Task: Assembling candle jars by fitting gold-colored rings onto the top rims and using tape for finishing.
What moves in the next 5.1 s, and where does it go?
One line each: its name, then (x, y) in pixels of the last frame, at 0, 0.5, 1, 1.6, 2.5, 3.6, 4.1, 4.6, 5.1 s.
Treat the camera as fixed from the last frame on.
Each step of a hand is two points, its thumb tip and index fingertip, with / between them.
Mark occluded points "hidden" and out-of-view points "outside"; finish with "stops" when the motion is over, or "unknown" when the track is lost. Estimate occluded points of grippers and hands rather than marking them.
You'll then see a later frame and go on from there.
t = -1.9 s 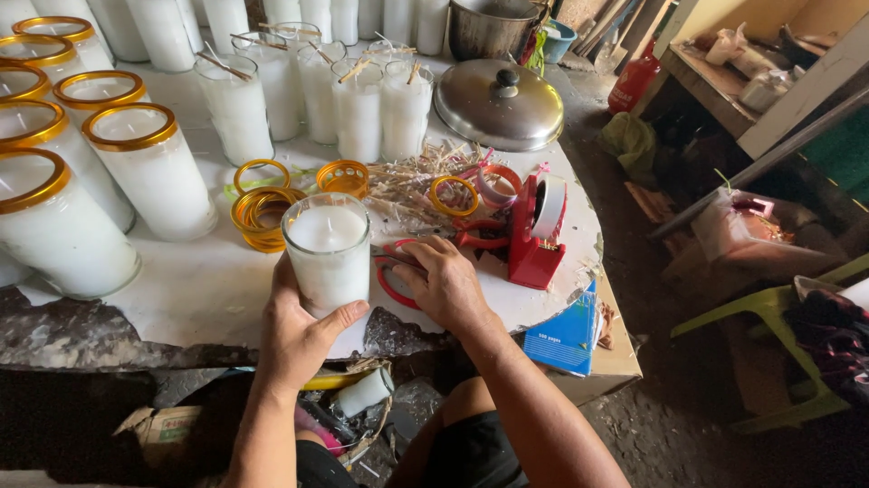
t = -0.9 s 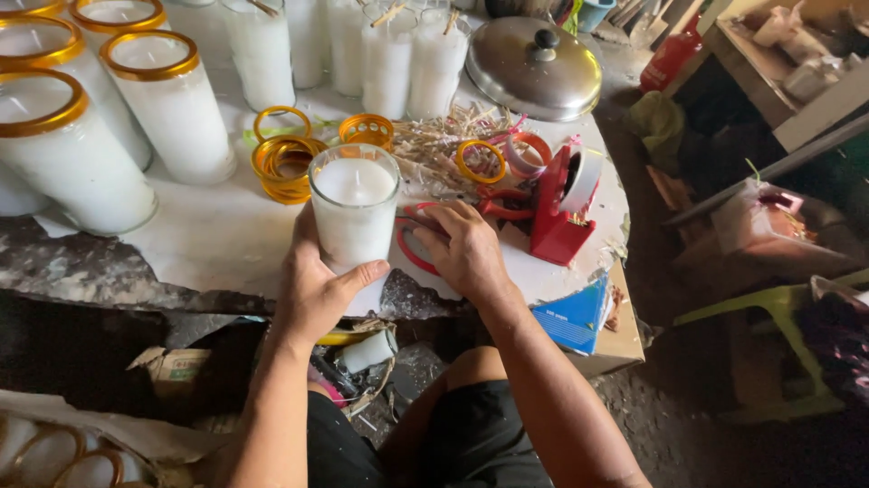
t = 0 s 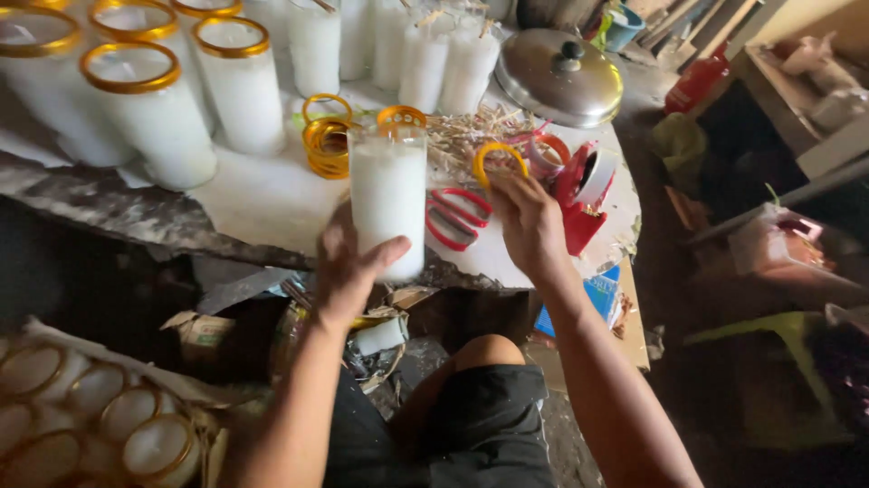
white candle in glass jar: (388, 203) (378, 277) (370, 281) (384, 276) (379, 262) (376, 209) (353, 195) (366, 226) (368, 230)
gold ring: (501, 165) (410, 261) (429, 180) (409, 219) (401, 219) (504, 210) (491, 222) (397, 228) (454, 152)
left hand: (426, 238)/(387, 184) (350, 279)/(380, 271) (345, 280)/(365, 270) (407, 320)/(363, 280) (406, 306)/(362, 264) (354, 184)/(373, 191) (357, 249)/(323, 174) (380, 262)/(317, 221) (375, 273)/(319, 226)
right hand: (491, 187)/(486, 178) (418, 307)/(404, 300) (424, 206)/(434, 206) (433, 237)/(432, 247) (392, 253)/(415, 251) (484, 244)/(471, 238) (475, 252)/(471, 239) (420, 252)/(413, 253) (458, 174)/(447, 172)

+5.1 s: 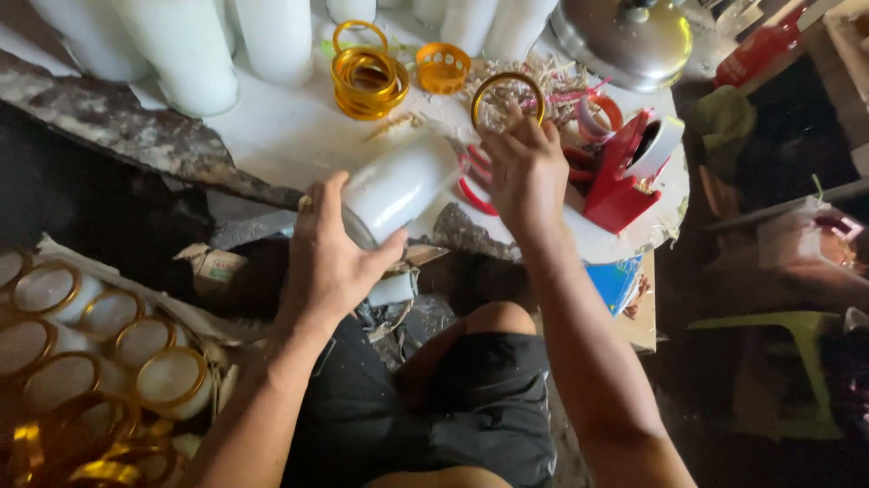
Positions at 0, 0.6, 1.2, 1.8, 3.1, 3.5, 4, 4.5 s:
white candle in glass jar: (401, 186) (402, 191) (404, 209) (409, 218) (370, 226) (381, 230) (383, 238) (393, 237)
gold ring: (508, 106) (492, 124) (516, 134) (523, 133) (501, 141) (415, 195) (484, 148) (403, 218)
left hand: (404, 233)/(347, 175) (403, 249)/(355, 184) (405, 256)/(358, 194) (392, 270)/(372, 223) (385, 275)/(328, 236) (360, 266)/(343, 246) (332, 257)/(363, 253) (358, 268)/(372, 258)
right hand: (508, 132)/(494, 128) (469, 178)/(459, 182) (487, 176)/(481, 172) (443, 231)/(434, 234) (475, 178)/(464, 172) (473, 224)/(462, 219) (454, 224)/(450, 225) (440, 235)/(438, 243)

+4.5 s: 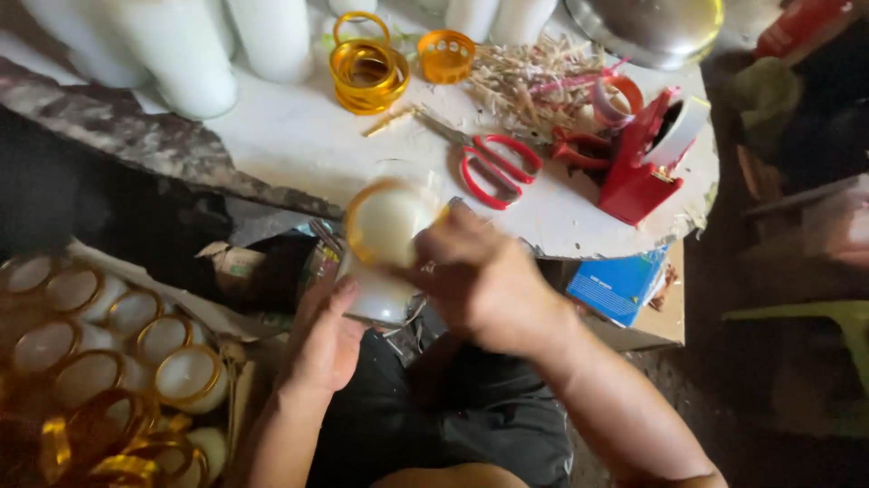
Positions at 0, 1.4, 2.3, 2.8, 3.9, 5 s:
white candle in glass jar: (390, 244) (377, 234) (409, 140) (423, 153) (438, 165) (448, 169)
gold ring: (395, 225) (520, 130) (414, 79) (430, 104) (448, 123) (459, 128)
left hand: (354, 277)/(371, 265) (394, 294)/(390, 217) (454, 153)/(390, 37) (440, 164)/(420, 60) (444, 201)/(418, 62) (440, 191)/(387, 77)
right hand: (434, 241)/(432, 250) (510, 160)/(511, 142) (439, 117)/(433, 109) (438, 145)/(436, 129) (495, 163)/(512, 99) (684, 160)/(705, 135)

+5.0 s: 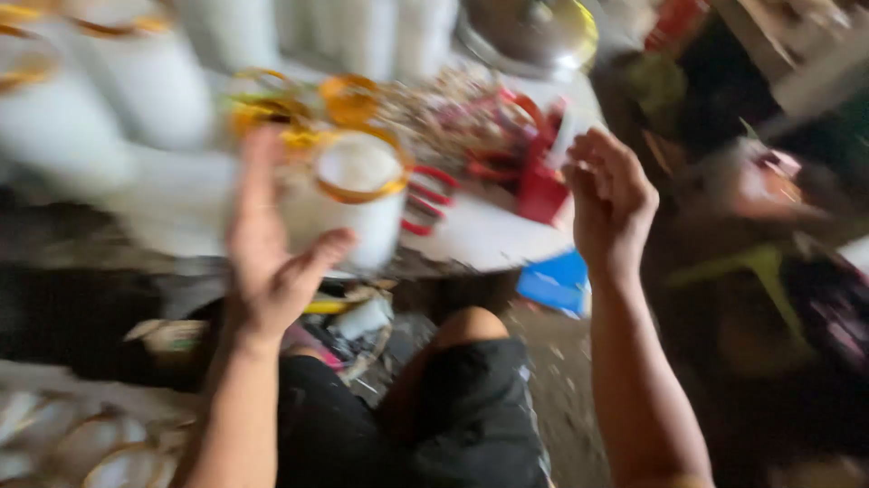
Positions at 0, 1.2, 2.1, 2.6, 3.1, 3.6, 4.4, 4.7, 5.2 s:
white candle in glass jar: (358, 203) (358, 203) (358, 203) (358, 203) (364, 201) (352, 203) (344, 208) (343, 224) (357, 204)
gold ring: (360, 164) (360, 164) (360, 164) (360, 164) (362, 168) (350, 163) (340, 173) (337, 189) (356, 169)
strip of clear tape: hidden (538, 315) (391, 213) (470, 249) (474, 237) (387, 167) (399, 184) (379, 177) hidden
left hand: (342, 236)/(270, 135) (558, 201)/(565, 214) (264, 188)/(281, 178) (331, 221)/(267, 141) (409, 213)/(317, 124) (363, 236)/(310, 103) (379, 227)/(321, 129) (353, 252)/(334, 126) (382, 222)/(324, 123)
right hand: (572, 164)/(584, 140) (536, 384)/(552, 377) (505, 246)/(494, 242) (491, 257)/(489, 242) (486, 232)/(490, 233) (395, 179)/(383, 165) (414, 177)/(431, 170) (392, 203)/(374, 133) (399, 128)/(378, 118)

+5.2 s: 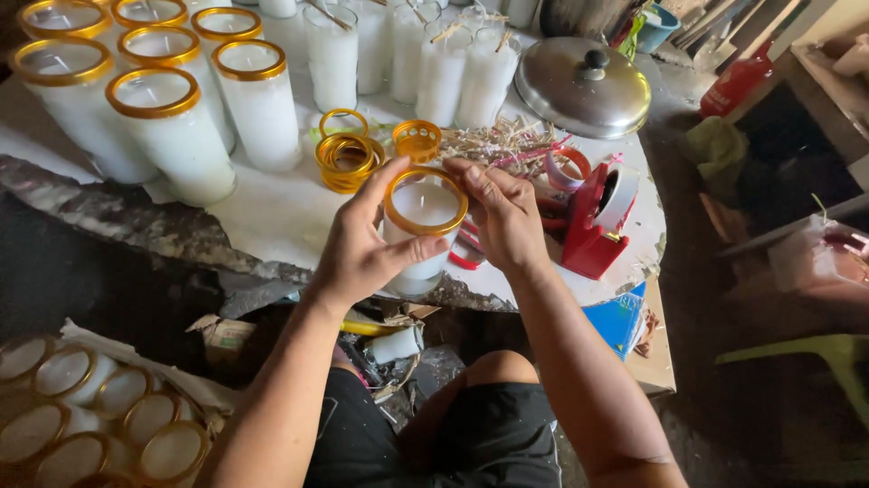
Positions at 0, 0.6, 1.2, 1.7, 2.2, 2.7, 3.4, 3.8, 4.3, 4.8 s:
white candle in glass jar: (422, 230) (417, 224) (419, 222) (428, 205) (421, 218) (421, 218) (421, 218) (421, 218) (421, 218) (429, 213)
gold ring: (426, 201) (417, 193) (425, 191) (432, 177) (426, 186) (426, 186) (426, 186) (426, 186) (426, 186) (433, 184)
strip of clear tape: hidden hidden hidden hidden hidden (644, 275) (576, 354) (468, 271) (464, 238) (449, 287)
left hand: (444, 247)/(407, 159) (465, 245)/(394, 167) (455, 244)/(430, 161) (467, 219)/(411, 154) (523, 302)/(485, 259) (586, 233)/(610, 265) (597, 255)/(603, 268) (369, 236)/(382, 236) (386, 173)/(382, 175) (473, 230)/(384, 167)
right hand: (467, 169)/(449, 160) (477, 185)/(462, 171) (469, 192)/(462, 168) (452, 193)/(458, 155) (642, 225)/(646, 215) (652, 304)/(696, 309) (573, 422)/(593, 408) (553, 307)/(554, 298) (540, 277)/(531, 263) (473, 347)/(477, 330)

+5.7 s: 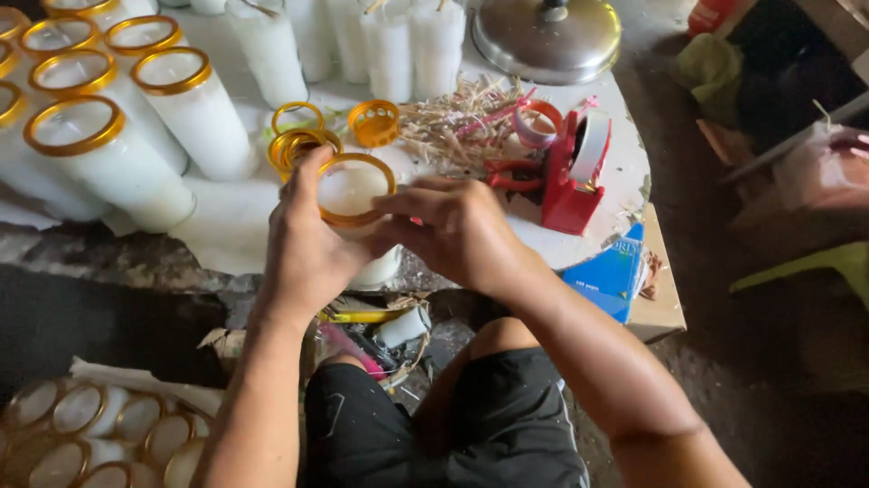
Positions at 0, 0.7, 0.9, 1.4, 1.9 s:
white candle in glass jar: (363, 221) (362, 226) (372, 211) (367, 207) (402, 198)
gold ring: (353, 188) (355, 197) (368, 179) (365, 178) (396, 180)
strip of clear tape: (376, 213) (393, 189) hidden hidden hidden
left hand: (394, 234)/(330, 149) (375, 268)/(346, 139) (358, 241)/(322, 130) (398, 232)/(357, 141) (427, 230)/(338, 153)
right hand: (388, 225)/(383, 212) (389, 220)/(377, 149) (413, 165)/(408, 141) (401, 169)/(389, 154) (456, 192)/(455, 175)

